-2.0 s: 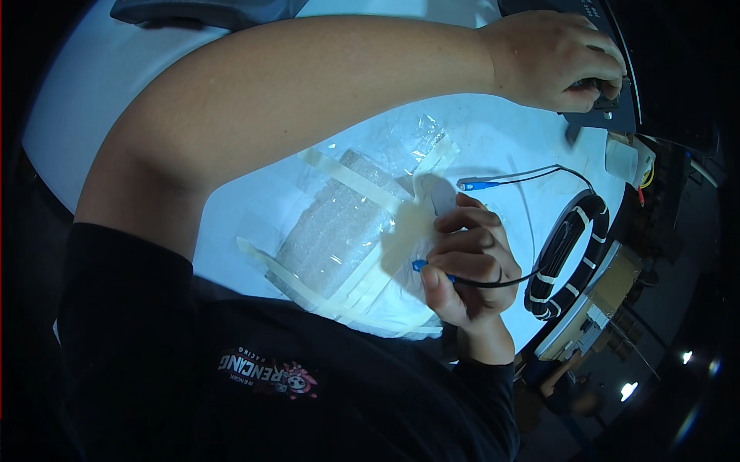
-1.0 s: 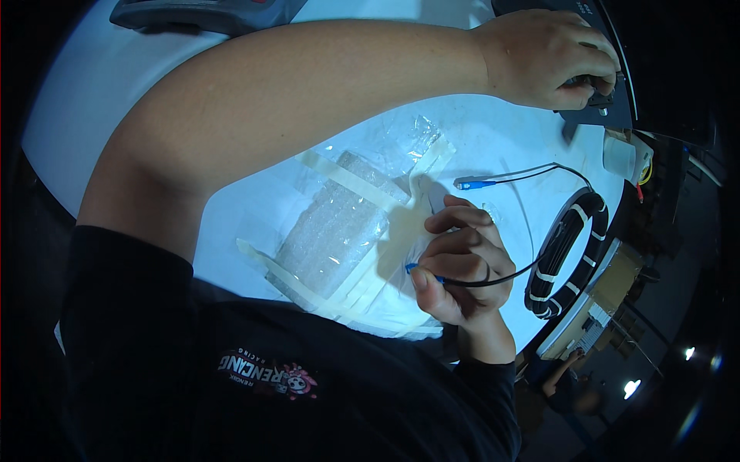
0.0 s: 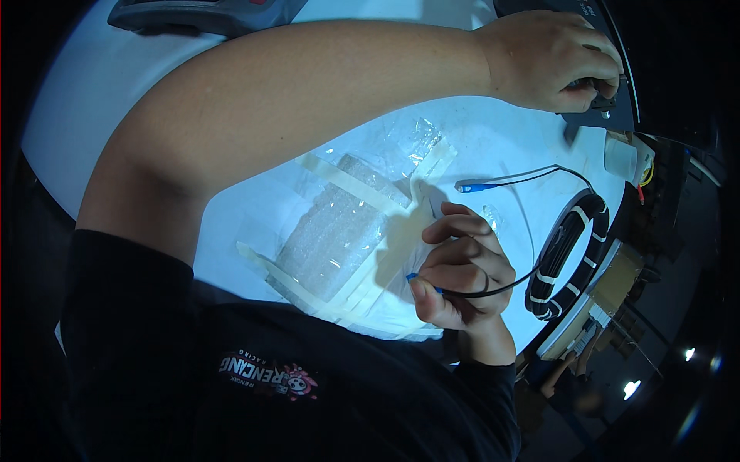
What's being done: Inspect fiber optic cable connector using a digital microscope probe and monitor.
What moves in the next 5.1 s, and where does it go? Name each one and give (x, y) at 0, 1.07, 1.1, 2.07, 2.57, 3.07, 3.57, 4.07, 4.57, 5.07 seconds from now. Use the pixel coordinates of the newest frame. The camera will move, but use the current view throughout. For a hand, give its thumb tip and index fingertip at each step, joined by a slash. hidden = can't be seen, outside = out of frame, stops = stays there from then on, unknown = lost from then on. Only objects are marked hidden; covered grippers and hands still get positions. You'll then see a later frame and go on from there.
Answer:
right hand: (404, 278)/(421, 275) (406, 273)/(423, 272) (406, 270)/(424, 269) (406, 271)/(423, 265) (403, 277)/(422, 267) (398, 279)/(417, 265) (405, 274)/(413, 256) stops

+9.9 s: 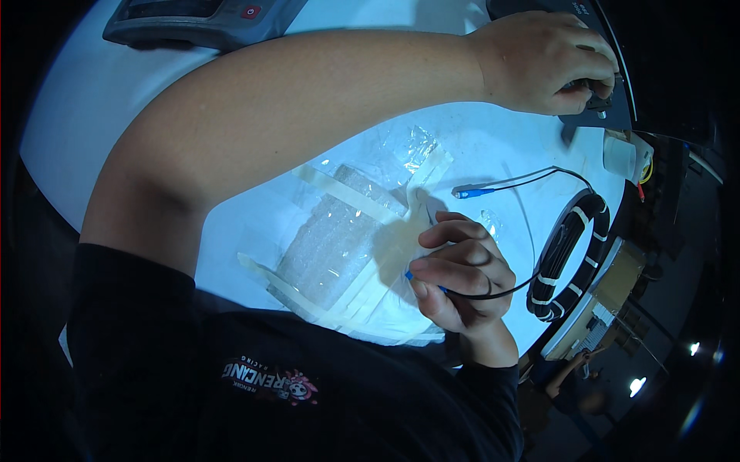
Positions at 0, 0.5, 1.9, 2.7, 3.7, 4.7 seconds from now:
blue fiber optic connector on black cable: (417, 278) (415, 280) (417, 275) (604, 108) hidden (587, 96)
left hand: (586, 94)/(592, 90) (586, 94)/(593, 90) (585, 91)/(594, 86) (579, 83)/(597, 70) (572, 70)/(595, 67) (568, 74)/(582, 57)
right hand: (407, 281)/(414, 269) (405, 282)/(407, 268) (410, 274)/(417, 264) (576, 125)/(587, 107) (571, 95)/(587, 85) (537, 77)/(594, 79)

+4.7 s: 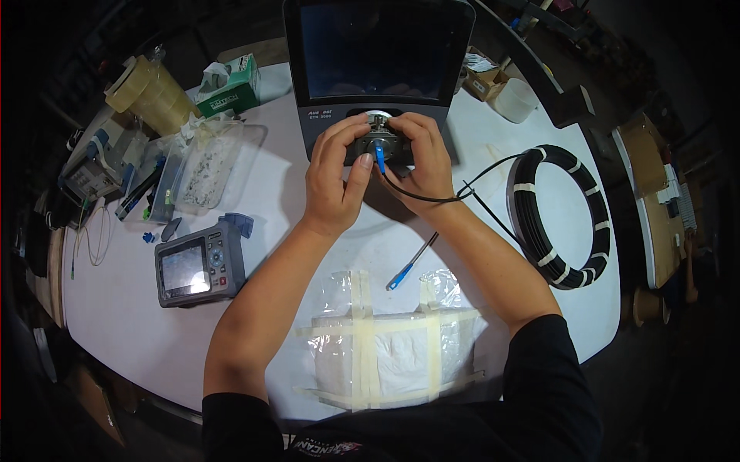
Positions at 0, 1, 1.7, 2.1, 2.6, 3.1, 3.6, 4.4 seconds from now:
left hand: (367, 154)/(366, 129) (375, 165)/(370, 123) (376, 164)/(368, 122) (376, 162)/(367, 119) (376, 166)/(369, 121) (375, 167)/(368, 122) (377, 170)/(366, 120) (375, 122)/(374, 117)

